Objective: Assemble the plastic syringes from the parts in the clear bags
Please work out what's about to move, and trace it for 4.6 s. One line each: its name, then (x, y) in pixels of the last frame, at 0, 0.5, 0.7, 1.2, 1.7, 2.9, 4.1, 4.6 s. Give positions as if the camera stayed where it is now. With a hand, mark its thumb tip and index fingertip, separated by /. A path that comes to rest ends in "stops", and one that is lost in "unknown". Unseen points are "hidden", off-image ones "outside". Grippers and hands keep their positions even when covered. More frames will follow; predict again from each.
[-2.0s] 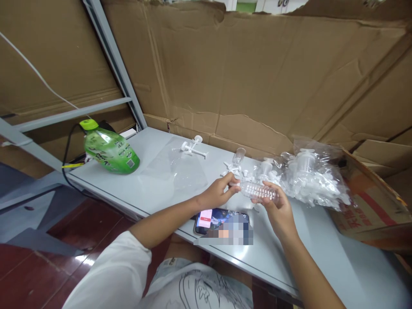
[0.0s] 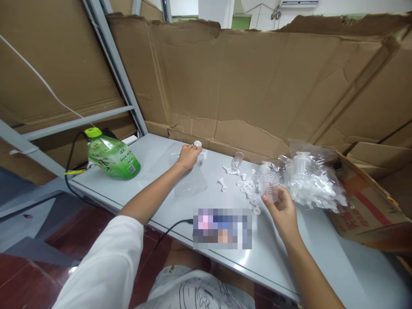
clear ribbed syringe barrel: (270, 184) (259, 189) (255, 194) (260, 195) (259, 199) (264, 200) (258, 208) (263, 207)
white plunger with cap: (198, 154) (218, 148) (230, 159) (241, 164) (247, 168) (242, 173) (237, 170) (252, 169)
left hand: (198, 154)/(201, 154) (221, 144)/(219, 145) (233, 151)/(230, 154) (242, 156)/(239, 158) (257, 180)/(248, 164) (258, 181)/(243, 169) (255, 182)/(243, 169) (254, 167)/(252, 149)
right hand: (264, 195)/(269, 185) (256, 199)/(260, 186) (253, 203)/(256, 187) (255, 203)/(260, 188) (258, 203)/(255, 192) (258, 204)/(260, 190) (264, 198)/(250, 207) (272, 198)/(255, 204)

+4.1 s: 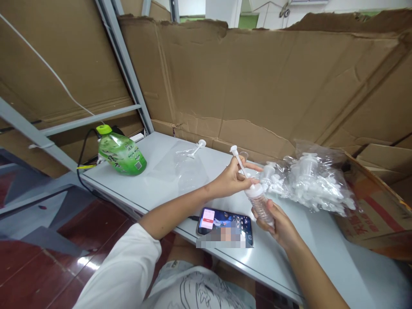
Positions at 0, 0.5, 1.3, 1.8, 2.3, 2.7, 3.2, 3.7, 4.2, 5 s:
clear ribbed syringe barrel: (261, 208) (266, 207) (266, 199) (246, 212) (250, 195) (255, 190) (271, 173) (239, 185) (224, 198) (233, 207)
white plunger with cap: (243, 168) (255, 167) (258, 175) (271, 199) (278, 199) (281, 200) (291, 190) (260, 202) (246, 222) (249, 229)
clear plastic bag: (191, 172) (191, 172) (191, 172) (191, 172) (191, 172) (191, 172) (194, 167) (191, 174) (196, 174) (214, 181)
left hand: (259, 182)/(247, 168) (259, 166)/(257, 148) (262, 178)/(261, 166) (266, 201)/(284, 187) (258, 216)/(267, 185) (249, 196)/(259, 182) (206, 179)/(205, 174) (189, 189)/(189, 190) (200, 185)/(201, 188) (222, 201)/(225, 203)
right hand: (268, 198)/(254, 207) (276, 198)/(259, 203) (266, 202)/(262, 188) (294, 204)/(271, 186) (294, 204)/(277, 194) (300, 208)/(284, 197) (300, 199)/(294, 183) (269, 212)/(259, 195) (257, 231)/(242, 219) (254, 235)/(239, 221)

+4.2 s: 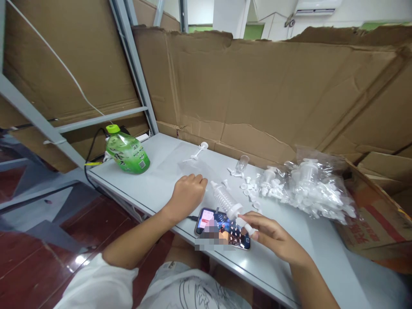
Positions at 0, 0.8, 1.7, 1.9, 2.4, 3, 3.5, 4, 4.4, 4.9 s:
clear ribbed syringe barrel: (223, 198) (231, 207) (240, 204) (248, 204) (254, 211) (250, 218) (292, 202) (293, 203) (293, 205) (272, 232)
white plunger with cap: (243, 223) (246, 229) (263, 219) (270, 215) (290, 206) (282, 213) (329, 204) (316, 197) (313, 195) (267, 206)
clear plastic bag: (196, 173) (213, 180) (243, 201) (252, 208) (275, 205) (305, 213) (361, 197) (344, 180) (339, 180) (264, 199)
bunch of small white nozzles: (233, 174) (233, 174) hidden hidden hidden hidden (239, 172) (233, 175) (231, 176) (247, 151)
left hand: (200, 185)/(201, 188) (221, 201)/(224, 204) (250, 191)/(252, 191) (255, 195)/(255, 198) (260, 172)/(255, 174) (290, 178)/(280, 177) (243, 178)/(245, 170) (237, 187)/(235, 172) (233, 179)/(231, 178) (255, 142)/(257, 150)
right hand: (254, 232)/(240, 219) (251, 236)/(237, 221) (269, 224)/(259, 208) (270, 221)/(262, 205) (316, 237)/(298, 195) (273, 235)/(269, 191) (297, 204)/(308, 192) (291, 202)/(298, 192) (291, 203)/(302, 192) (269, 226)/(262, 205)

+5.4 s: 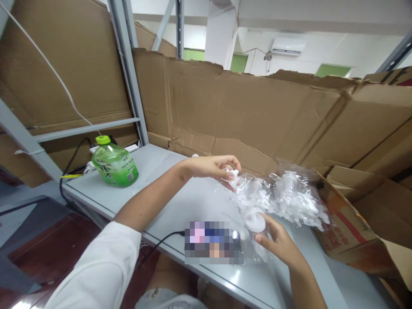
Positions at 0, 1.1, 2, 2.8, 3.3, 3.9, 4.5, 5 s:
clear ribbed syringe barrel: (259, 240) (260, 241) (269, 219) (279, 219) (277, 218) (276, 217) (275, 219) (271, 219)
white plunger with cap: (254, 215) (256, 215) (284, 203) (292, 200) (291, 197) (288, 196) (286, 198) (282, 196)
clear plastic bag: (251, 211) (253, 212) (285, 191) (294, 189) (292, 190) (288, 191) (285, 192) (277, 193)
bunch of small white plastic parts: hidden hidden (238, 195) (236, 199) (233, 200) (232, 201) (221, 202) (218, 198)
left hand: (236, 180)/(241, 173) (247, 189)/(250, 186) (233, 191)/(237, 180) (235, 210)/(242, 196) (232, 205)/(232, 200) (232, 206)/(235, 201) (222, 210)/(227, 204) (217, 200)/(220, 198)
right hand: (254, 235)/(248, 214) (256, 233)/(250, 212) (275, 218)/(274, 203) (285, 209)/(287, 197) (282, 209)/(284, 198) (280, 209)/(281, 197) (278, 209)/(280, 197) (274, 208)/(275, 198)

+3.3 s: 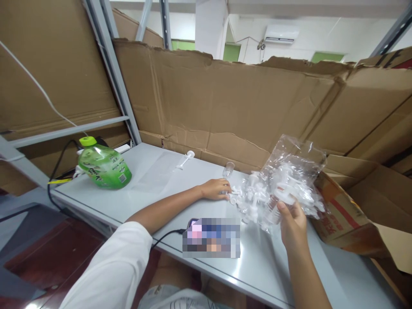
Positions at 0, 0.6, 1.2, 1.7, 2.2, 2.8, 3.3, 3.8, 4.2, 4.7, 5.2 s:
clear ribbed syringe barrel: (274, 210) (273, 209) (271, 212) (268, 212) (260, 232) (261, 231) (266, 220) stops
white plunger with cap: (287, 189) (284, 188) (282, 190) (278, 188) (254, 204) (255, 204) (269, 193) (267, 191) stops
clear plastic bag: (288, 182) (284, 183) (281, 184) (273, 186) (250, 209) (251, 208) (265, 193) stops
bunch of small white plastic parts: (230, 195) (230, 196) (218, 197) (215, 193) (223, 157) hidden hidden hidden hidden hidden hidden
bunch of small white plastic rings: hidden hidden (236, 200) (236, 200) hidden hidden (223, 200) (227, 198) (227, 196) (228, 193) (230, 190)
left hand: (229, 200)/(230, 195) (230, 201)/(232, 196) (219, 205)/(225, 199) (214, 196)/(217, 193) (222, 157)/(224, 153) (228, 171)/(235, 166) (220, 209)/(224, 204) (221, 198)/(233, 197) (220, 199)/(226, 201) unknown
right hand: (278, 201)/(280, 189) (277, 201)/(278, 189) (274, 201)/(276, 189) (270, 201)/(271, 191) (260, 220)/(250, 205) (259, 221)/(254, 204) (269, 208)/(263, 196) (266, 205)/(263, 194) stops

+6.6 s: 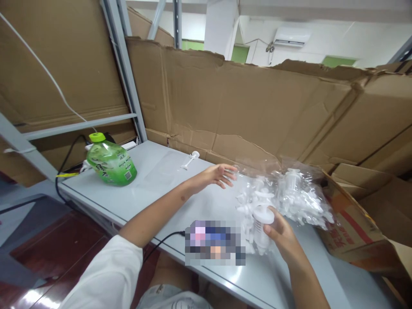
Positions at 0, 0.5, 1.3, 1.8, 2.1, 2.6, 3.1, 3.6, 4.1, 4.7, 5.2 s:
clear ribbed syringe barrel: (261, 232) (264, 248) (234, 229) (235, 227) (239, 221) (236, 222) (230, 213) (230, 214) (231, 211) (235, 210) (235, 214)
white plunger with cap: (263, 207) (267, 214) (250, 200) (251, 201) (252, 200) (247, 200) (237, 190) (238, 189) (240, 183) (241, 187) (244, 190)
clear plastic bag: (257, 209) (265, 238) (241, 221) (244, 216) (248, 213) (247, 215) (236, 205) (238, 203) (240, 199) (242, 201) (243, 204)
left hand: (227, 169)/(238, 172) (262, 218)/(273, 199) (254, 208)/(245, 196) (247, 200)/(241, 196) (239, 189)/(234, 191) (226, 186)/(235, 196) (231, 194)/(228, 164) (234, 193)/(241, 179) (231, 187)/(230, 180) (233, 190)/(229, 188) (235, 195)/(228, 195)
right hand: (264, 224)/(260, 208) (280, 237)/(249, 225) (263, 212)/(260, 204) (268, 205)/(262, 201) (273, 203)/(269, 191) (275, 202)/(268, 203) (255, 194)/(256, 181) (253, 194)/(246, 184) (252, 192)/(246, 189) (257, 196)/(253, 190) (258, 197)/(255, 192)

